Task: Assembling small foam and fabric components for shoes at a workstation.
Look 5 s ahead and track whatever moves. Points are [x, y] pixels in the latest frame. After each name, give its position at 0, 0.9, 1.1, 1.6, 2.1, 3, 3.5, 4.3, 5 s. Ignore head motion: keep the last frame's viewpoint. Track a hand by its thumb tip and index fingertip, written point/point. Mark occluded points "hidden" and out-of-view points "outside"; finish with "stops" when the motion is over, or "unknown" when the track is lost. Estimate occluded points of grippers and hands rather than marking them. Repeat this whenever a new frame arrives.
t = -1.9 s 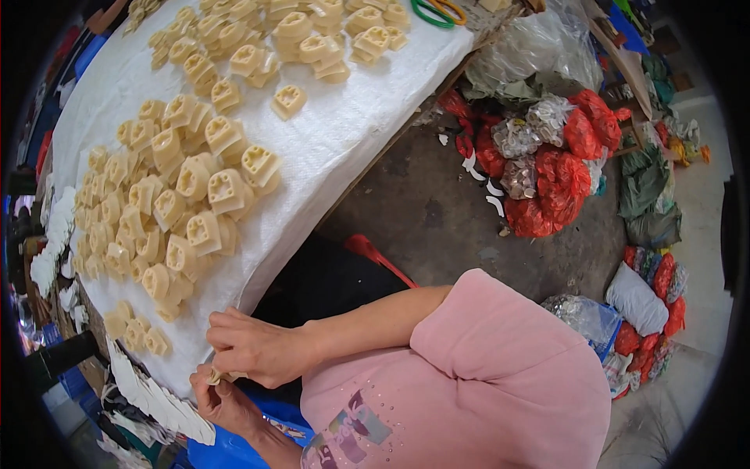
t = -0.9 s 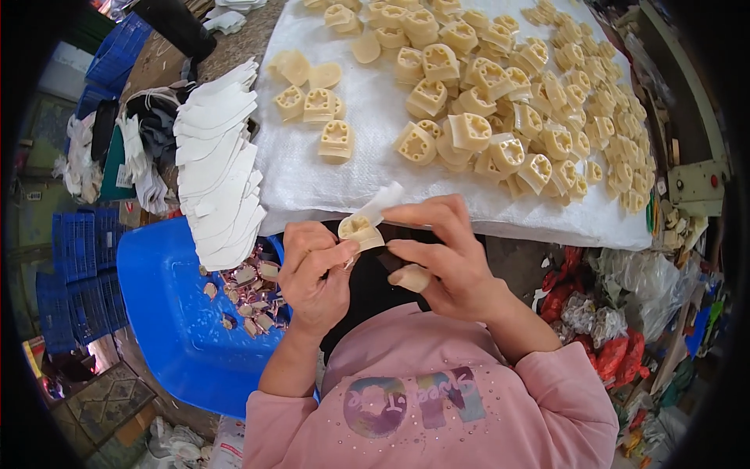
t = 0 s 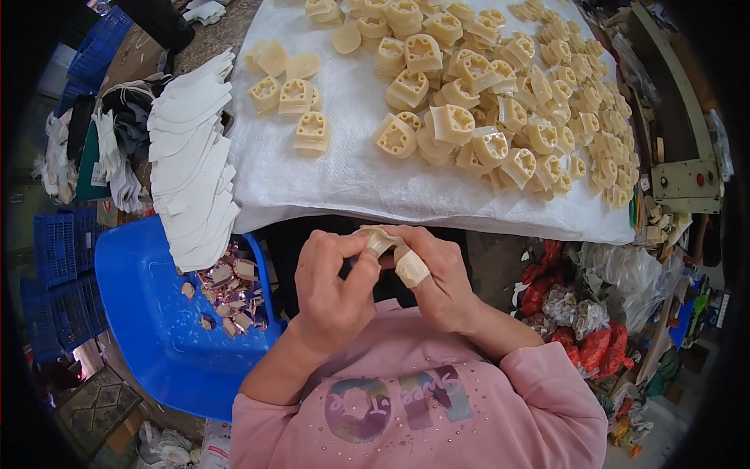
beige plastic heel block: [379, 242] [363, 238] [380, 240] [392, 246] [386, 228] [388, 276] [364, 249] [357, 236] [353, 246]
white-backed metallic pink strip: [381, 230] [336, 234] [354, 234] [370, 242] [367, 242] [356, 244] [350, 245] [353, 229] [356, 262]
left hand: [370, 262]/[369, 256] [352, 233]/[336, 225] [369, 236]/[358, 232] [383, 244]/[367, 241] [349, 284]/[358, 219] [371, 273]/[368, 214] [352, 246]/[343, 204] [378, 285]/[336, 193] [373, 252]/[352, 213]
right hand: [403, 249]/[380, 232] [393, 216]/[374, 194] [386, 229]/[377, 218] [387, 233]/[395, 225] [387, 240]/[387, 192] [363, 256]/[362, 260] [370, 259]/[349, 230] [360, 242]/[375, 228] [365, 221]/[364, 218]

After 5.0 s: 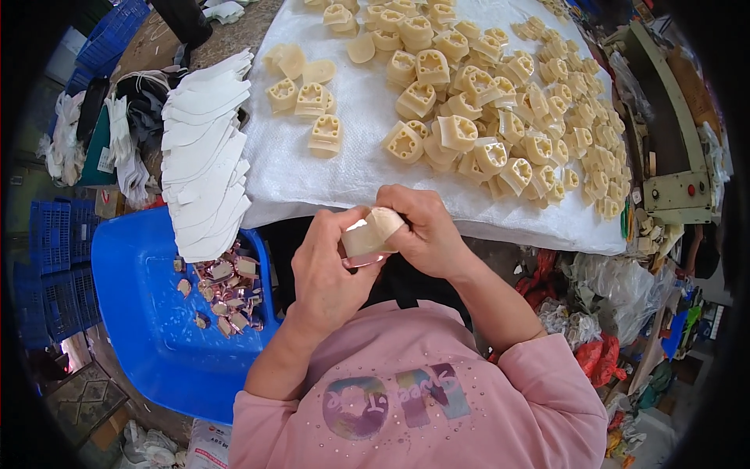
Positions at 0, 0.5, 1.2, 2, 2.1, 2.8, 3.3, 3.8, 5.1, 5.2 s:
beige plastic heel block: [363, 242] [376, 237] [365, 228] [209, 286] [206, 279] hidden hidden hidden hidden hidden
white-backed metallic pink strip: [364, 258] [384, 251] [371, 212] [211, 288] hidden hidden hidden hidden hidden hidden
bunch of white curved strips: hidden hidden [208, 95] [208, 95] [208, 95] [192, 96] [163, 140] [217, 183] stops
left hand: [380, 250]/[364, 210] [397, 236]/[365, 221] [385, 223]/[347, 213] [221, 277]/[194, 269] [211, 259]/[183, 249] [228, 172]/[216, 150] [207, 198]/[199, 176] [211, 221]/[201, 207] [307, 224]/[307, 199] [301, 222]/[303, 199]
right hand: [376, 219]/[374, 216] [391, 211]/[372, 210] [385, 203]/[361, 192] [266, 135]/[251, 120] [269, 111]/[250, 97] [218, 77]/[217, 57] [214, 110]/[212, 86] [246, 160]/[229, 143] [318, 189]/[299, 169] [325, 181]/[307, 159]

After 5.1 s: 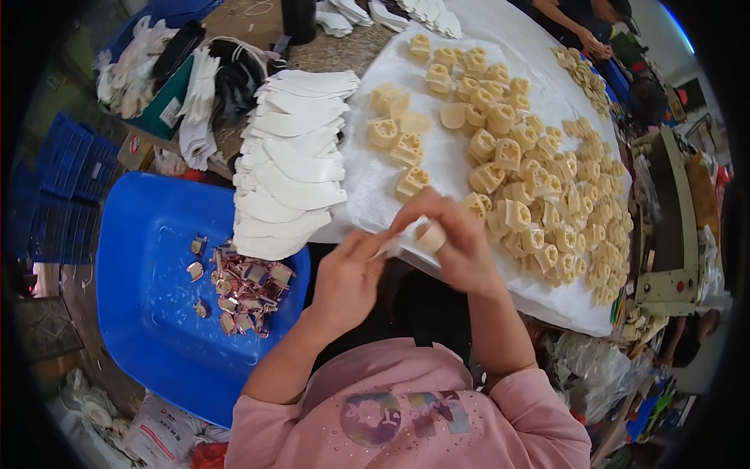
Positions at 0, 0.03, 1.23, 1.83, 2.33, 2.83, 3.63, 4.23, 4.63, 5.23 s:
beige plastic heel block: [412, 182] [412, 182] [466, 214] [438, 281] [435, 278] [423, 264] [431, 284] [428, 281] [423, 278] [434, 273]
white-backed metallic pink strip: [393, 246] [392, 243] [383, 222] [395, 258] [398, 264] [405, 261] [415, 277] [435, 269] [449, 263] [433, 265]
left hand: [385, 256]/[390, 234] [379, 251]/[384, 232] [389, 229]/[402, 233] [394, 267]/[418, 249] [406, 276]/[422, 254] [401, 263]/[405, 256] [418, 281]/[419, 265] [412, 281]/[420, 280] [420, 286]/[423, 288] [422, 283]/[433, 279]
right hand: [414, 231]/[411, 210] [420, 226]/[418, 204] [467, 227]/[474, 201] [437, 276]/[456, 269] [439, 276]/[455, 264] [441, 280]/[440, 272] [435, 289]/[432, 277] [425, 287]/[429, 271] [452, 282]/[448, 263] [447, 279]/[433, 269]

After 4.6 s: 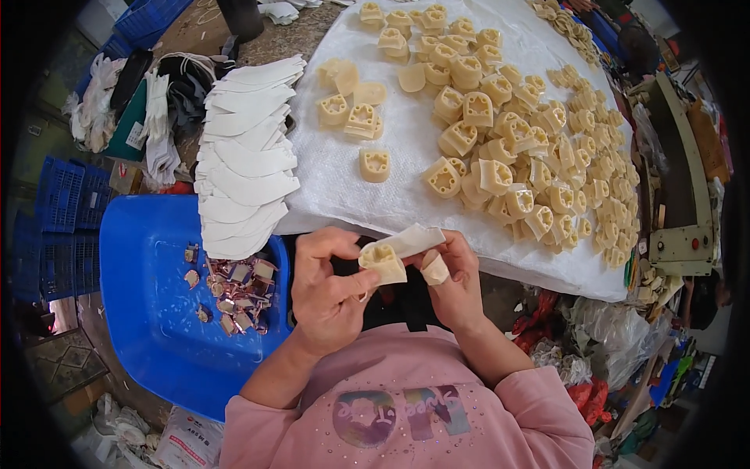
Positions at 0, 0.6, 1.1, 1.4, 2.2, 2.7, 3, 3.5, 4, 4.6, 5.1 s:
beige plastic heel block: [382, 263] [399, 254] [387, 291] [372, 274] [396, 267] [391, 261] [404, 261] [385, 277] [381, 289] [388, 275] [395, 263]
white-backed metallic pink strip: [410, 242] [397, 245] hidden hidden hidden hidden [418, 254] hidden hidden hidden [378, 259]
left hand: [378, 272]/[374, 275] [388, 267]/[395, 262] [387, 289]/[375, 292] [375, 280]/[364, 281] [385, 257]/[369, 251] [384, 273]/[376, 269] [370, 274]/[376, 219] [372, 269]/[372, 214] [379, 283]/[369, 230] [394, 277]/[377, 220] [324, 254]/[383, 206]
right hand: [420, 262]/[414, 241] [416, 259]/[400, 249] [390, 293]/[373, 252] [373, 272]/[359, 238] [395, 258]/[406, 250] [401, 261]/[390, 227] [404, 268]/[414, 225] [390, 264]/[377, 243] [389, 277]/[367, 266] [380, 268]/[369, 253] [424, 256]/[397, 225]

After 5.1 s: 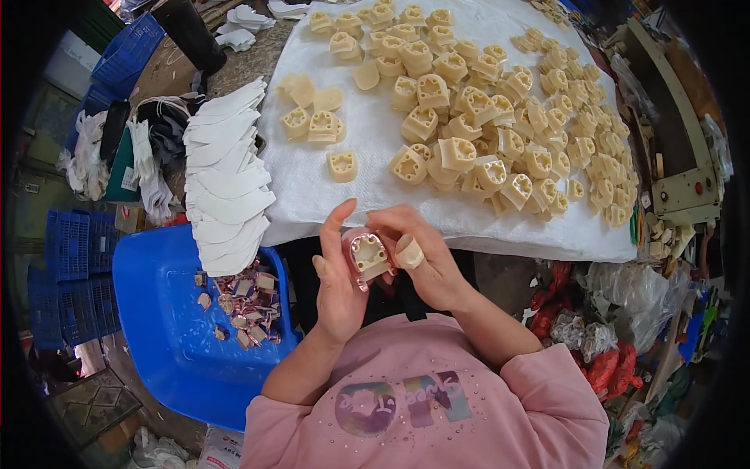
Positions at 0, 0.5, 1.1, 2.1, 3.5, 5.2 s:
beige plastic heel block: [369, 254] [374, 248] [389, 268] [381, 257] hidden hidden
white-backed metallic pink strip: [353, 253] [370, 263] [388, 250] [386, 236] hidden hidden
beige plastic heel block: [342, 165] [342, 165] [342, 165] [342, 165] [342, 165] [349, 192]
white-backed metallic pink strip: hidden hidden hidden hidden [259, 188] [282, 238]
left hand: [298, 255]/[353, 202] [392, 267]/[375, 229] [399, 275]/[386, 244] [401, 256]/[369, 247] [267, 231]/[259, 212] [261, 242]/[285, 218]
right hand: [396, 243]/[368, 218] [392, 243]/[390, 232] [406, 241]/[393, 245] [403, 238]/[378, 233] [286, 176]/[280, 159] [378, 206]/[351, 178]

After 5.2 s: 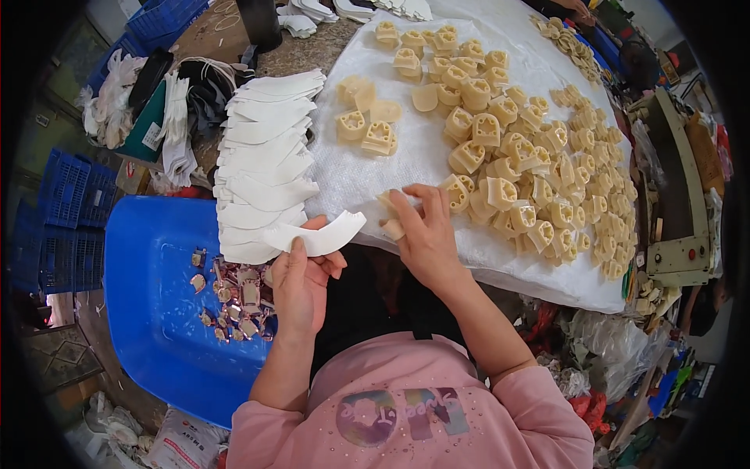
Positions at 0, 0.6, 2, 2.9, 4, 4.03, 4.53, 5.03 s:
beige plastic heel block: [389, 205] [419, 273] [407, 258] [412, 295] [420, 281] [421, 280] [414, 264] [414, 283]
white-backed metallic pink strip: [316, 237] [373, 249] [391, 263] hidden [429, 266] [430, 265] [404, 275] hidden
left hand: [295, 237]/[322, 218] [371, 257]/[398, 238] [388, 267]/[391, 251] [411, 271]/[396, 273] [410, 291]/[411, 290] [410, 290]/[410, 289] [399, 274]/[399, 275] [408, 283]/[407, 289]
right hand: [412, 225]/[396, 192] [420, 266]/[433, 255] [420, 277]/[419, 275] [410, 292]/[412, 288] [453, 268]/[432, 257] [452, 269]/[432, 257] [433, 264]/[419, 250] [420, 280]/[410, 245]

